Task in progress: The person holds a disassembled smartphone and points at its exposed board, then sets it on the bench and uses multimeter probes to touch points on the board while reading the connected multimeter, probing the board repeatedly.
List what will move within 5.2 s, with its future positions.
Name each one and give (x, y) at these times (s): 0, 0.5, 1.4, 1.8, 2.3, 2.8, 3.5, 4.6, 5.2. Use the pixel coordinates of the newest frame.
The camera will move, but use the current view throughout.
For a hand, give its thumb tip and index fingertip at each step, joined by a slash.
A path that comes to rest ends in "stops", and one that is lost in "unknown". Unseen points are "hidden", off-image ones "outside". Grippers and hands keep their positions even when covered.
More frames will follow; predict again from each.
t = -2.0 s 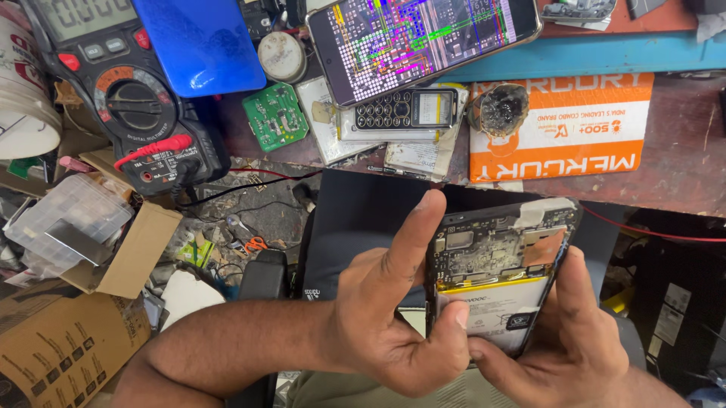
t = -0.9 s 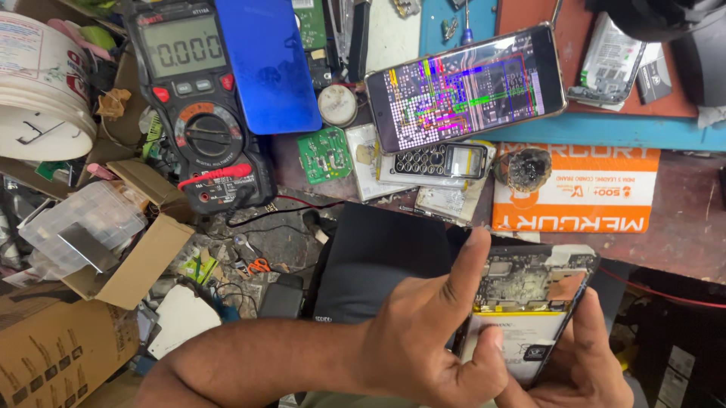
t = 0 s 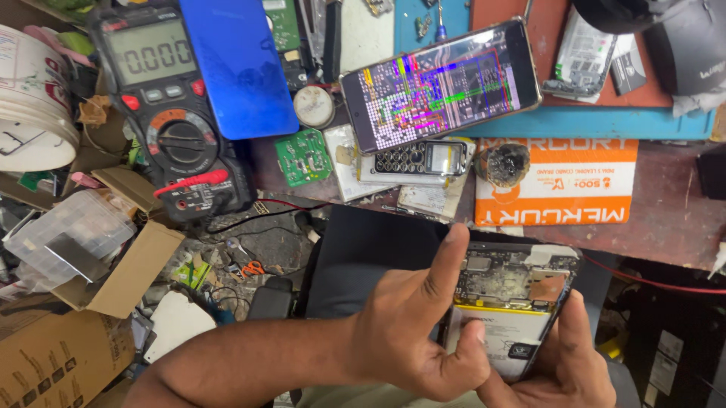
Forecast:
disassembled smartphone: (507, 309) (511, 312) (514, 301) (511, 300) (510, 300) (512, 297) (515, 294) (598, 223) (573, 189)
left hand: (466, 326)/(447, 227) (472, 331)/(451, 230) (482, 322)/(460, 223) (479, 324)/(457, 226) (473, 323)/(453, 222) (476, 319)/(457, 219) (480, 319)/(462, 217) (514, 316)/(540, 265) (342, 227)/(344, 221)
right hand: (478, 336)/(574, 292) (474, 364)/(567, 302) (489, 338)/(586, 280) (484, 337)/(580, 281) (484, 351)/(578, 289) (484, 354)/(583, 300) (486, 351)/(596, 294) (603, 229)/(591, 178) (557, 203)/(573, 164)

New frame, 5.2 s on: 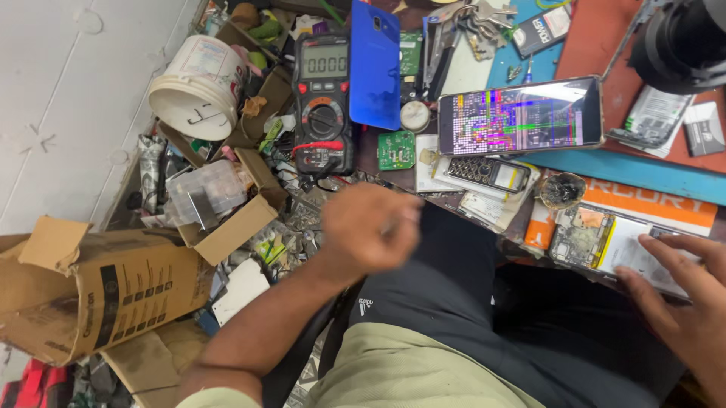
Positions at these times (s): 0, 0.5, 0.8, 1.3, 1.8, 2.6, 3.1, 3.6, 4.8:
red multimeter probe: hidden hidden hidden (365, 191) (359, 214) (363, 227) (327, 220) hidden (494, 309)
black multimeter probe: hidden hidden hidden (374, 178) hidden hidden hidden hidden (459, 294)
left hand: (401, 211)/(404, 206) (379, 204)/(376, 190) (293, 147)/(294, 141) (341, 102)/(315, 125) (331, 105)/(311, 109) (334, 102)/(298, 68) (334, 102)/(302, 71) (337, 271)/(349, 200) (284, 360)/(299, 349)
right hand: (620, 270)/(645, 234) (600, 259)/(629, 231) (479, 293)/(483, 269) (316, 218)/(333, 143) (327, 225)/(336, 197) (348, 229)/(336, 211) (319, 221)/(305, 207) (327, 247)/(323, 235) (471, 393)/(493, 387)

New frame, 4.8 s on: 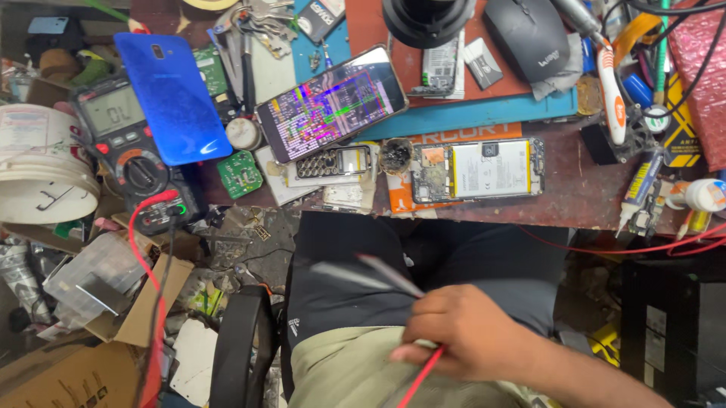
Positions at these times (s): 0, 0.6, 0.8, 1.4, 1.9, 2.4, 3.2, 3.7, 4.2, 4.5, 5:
red multimeter probe: (397, 278) (542, 335) (463, 339) (450, 339) (448, 341) (443, 358) (414, 375) (118, 371) (318, 350) (320, 330) (328, 344)
black multimeter probe: (363, 279) (524, 317) (523, 316) (521, 313) (520, 311) (508, 321) (483, 342) (481, 337) (478, 330) (489, 334) (495, 353)
left hand: outside/(253, 396) (340, 343)/(329, 326) (456, 166)/(455, 166) (431, 150)/(432, 142) (437, 146)/(436, 137) (467, 343)/(489, 329) (425, 311)/(431, 301) (206, 279)/(121, 279) (349, 331)/(398, 270) (346, 310)/(430, 268) (370, 337)/(428, 277)
right hand: (401, 363)/(419, 347) (511, 328)/(510, 319) (440, 337)/(455, 328) (438, 344)/(439, 328) (435, 340)/(442, 328) outside (464, 350)/(488, 343) (597, 343)/(634, 349) (468, 331)/(467, 318) (474, 344)/(477, 328) (466, 345)/(466, 331)

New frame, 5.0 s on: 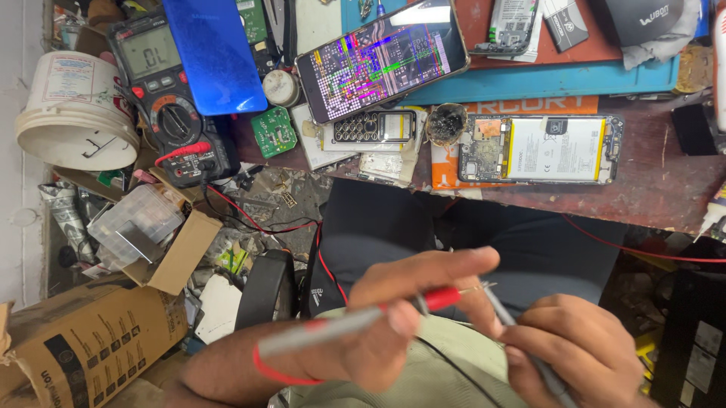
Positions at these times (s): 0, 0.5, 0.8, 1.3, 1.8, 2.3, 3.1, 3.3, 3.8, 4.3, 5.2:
red multimeter probe: (357, 321) (468, 360) (526, 349) (602, 348) (616, 356) (617, 340) (578, 240) (572, 230) (595, 232) (592, 200) (613, 168)
black multimeter probe: (533, 351) (493, 282) (358, 246) (338, 246) (345, 279) (404, 314) (433, 215) (428, 215) stops
left hand: (406, 320)/(477, 261) (478, 329)/(516, 249) (487, 368)/(495, 233) (298, 185)/(337, 260) (317, 226)/(354, 299) (512, 309)/(511, 276) (474, 181)/(476, 151) (470, 180)/(473, 152) stops
right hand: (500, 338)/(503, 323) (492, 291)/(505, 280) (530, 273)/(539, 268) (558, 318)/(544, 293) (547, 325)/(546, 305) (532, 276)/(559, 263) (515, 196)/(541, 193) (519, 190)/(543, 182) (552, 182)/(567, 181) (527, 166)/(538, 149) (533, 161)/(554, 159)

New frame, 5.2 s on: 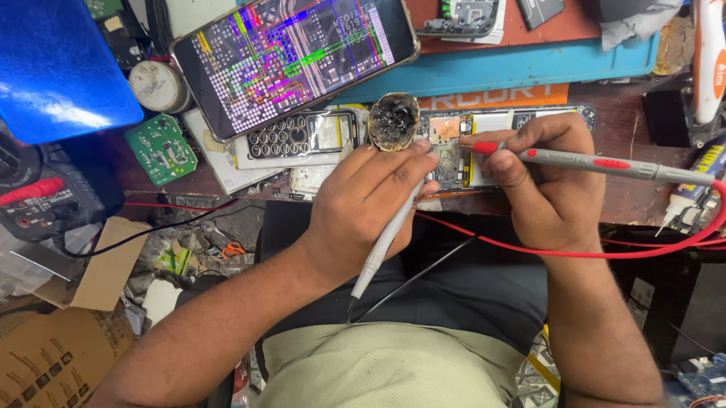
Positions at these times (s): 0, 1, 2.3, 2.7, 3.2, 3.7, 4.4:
red multimeter probe: (584, 162) (579, 173) (573, 182) (572, 187) (538, 156) (545, 145) (578, 173)
black multimeter probe: (386, 240) (387, 248) (386, 250) (386, 250) (411, 229) (411, 219) (397, 241)
left hand: (427, 185)/(429, 155) (430, 186)/(429, 160) (429, 186)/(428, 161) (430, 188)/(429, 161) (446, 185)/(441, 153) (435, 179)/(441, 147) (434, 182)/(437, 156)
right hand: (498, 155)/(520, 151) (489, 165)/(517, 156) (480, 164)/(510, 159) (481, 166)/(512, 161) (497, 154)/(492, 144) (503, 144)/(525, 145) (490, 157)/(518, 156)

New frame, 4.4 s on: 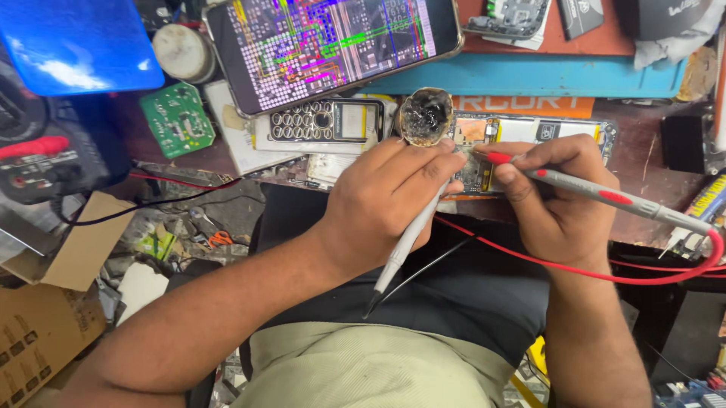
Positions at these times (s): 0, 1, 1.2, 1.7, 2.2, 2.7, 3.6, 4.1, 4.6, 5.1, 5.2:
red multimeter probe: (590, 190) (603, 198) (604, 202) (604, 208) (541, 159) (553, 167) (595, 203) (603, 201) stops
black multimeter probe: (408, 240) (413, 258) (411, 263) (413, 269) (443, 243) (436, 236) (416, 249) (418, 259) stops
left hand: (450, 185)/(458, 159) (462, 189)/(463, 157) (464, 193)/(462, 159) (463, 193)/(463, 163) (477, 180)/(476, 156) (471, 188)/(472, 157) (456, 189)/(463, 158) (471, 186)/(469, 150) (462, 184)/(466, 154) (472, 189)/(468, 156) (471, 188)/(468, 155)
right hand: (504, 167)/(531, 169) (524, 177)/(559, 176) (524, 178)/(560, 180) (525, 185)/(564, 186) (538, 163)/(516, 149) (522, 166)/(533, 165) (511, 171)/(545, 172) (525, 177)/(566, 184) (538, 188)/(588, 186) (529, 193)/(578, 193) (529, 193)/(577, 192)

